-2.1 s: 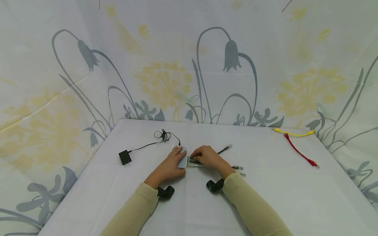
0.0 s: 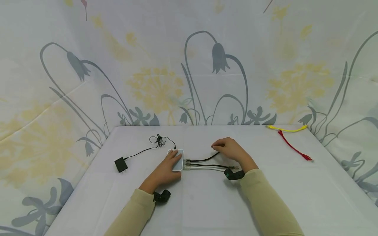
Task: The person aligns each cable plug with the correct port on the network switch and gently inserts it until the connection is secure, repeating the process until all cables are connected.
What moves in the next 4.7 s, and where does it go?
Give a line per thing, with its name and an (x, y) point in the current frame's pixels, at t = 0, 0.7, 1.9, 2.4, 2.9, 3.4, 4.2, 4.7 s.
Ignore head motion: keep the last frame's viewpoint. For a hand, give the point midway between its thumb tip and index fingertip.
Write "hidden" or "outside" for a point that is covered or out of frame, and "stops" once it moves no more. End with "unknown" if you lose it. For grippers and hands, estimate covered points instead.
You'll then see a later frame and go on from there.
red ethernet cable: (292, 147) (292, 147) (292, 147) (292, 147) (292, 147) (303, 157) (278, 142) (304, 163)
right hand: (214, 147) (228, 141) (257, 133) (268, 135) (275, 139) (276, 140) (277, 147) (276, 144)

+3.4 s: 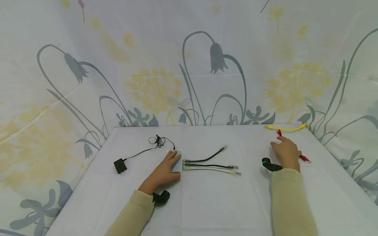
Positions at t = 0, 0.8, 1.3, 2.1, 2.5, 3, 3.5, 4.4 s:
red ethernet cable: (301, 156) (277, 141) (302, 163) (295, 157) (289, 154) (284, 152) (276, 149) (265, 148)
right hand: (275, 140) (277, 147) (275, 143) (264, 143) (260, 141) (253, 141) (244, 142) (234, 145)

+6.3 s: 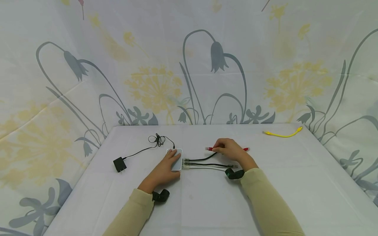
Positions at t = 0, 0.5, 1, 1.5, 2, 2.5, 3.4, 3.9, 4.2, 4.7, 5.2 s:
red ethernet cable: (245, 149) (241, 150) (237, 152) (232, 153) (228, 154) (225, 155) (222, 155) stops
right hand: (214, 150) (211, 151) (206, 153) (201, 153) (197, 153) (194, 154) (191, 156) stops

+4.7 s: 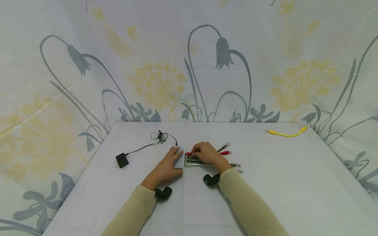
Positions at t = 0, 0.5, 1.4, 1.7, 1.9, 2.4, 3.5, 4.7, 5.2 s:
red ethernet cable: (223, 153) (222, 153) (222, 153) (222, 153) (223, 153) (225, 152) (207, 155) stops
right hand: (193, 154) (193, 154) (192, 153) (192, 153) (192, 154) (193, 153) (215, 140) (248, 128) (263, 128)

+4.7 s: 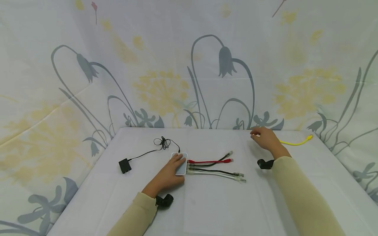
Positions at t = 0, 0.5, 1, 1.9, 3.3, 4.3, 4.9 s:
yellow ethernet cable: (293, 144) (293, 144) (302, 143) (305, 140) (295, 145) (279, 148) (268, 152)
right hand: (252, 135) (266, 135) (275, 139) (281, 143) (268, 142) (250, 148) (241, 152)

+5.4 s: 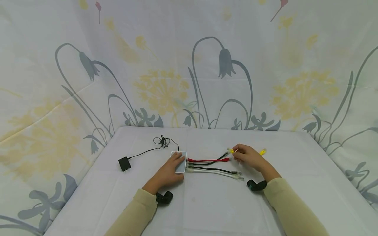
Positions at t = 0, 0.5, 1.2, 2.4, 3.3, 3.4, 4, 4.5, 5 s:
yellow ethernet cable: (262, 153) (256, 153) (247, 153) (237, 151) (229, 150) (229, 149) (225, 149) (222, 148) (221, 148)
right hand: (234, 153) (229, 154) (219, 156) (209, 154) (202, 152) (201, 153) (197, 153) (196, 154) (195, 156)

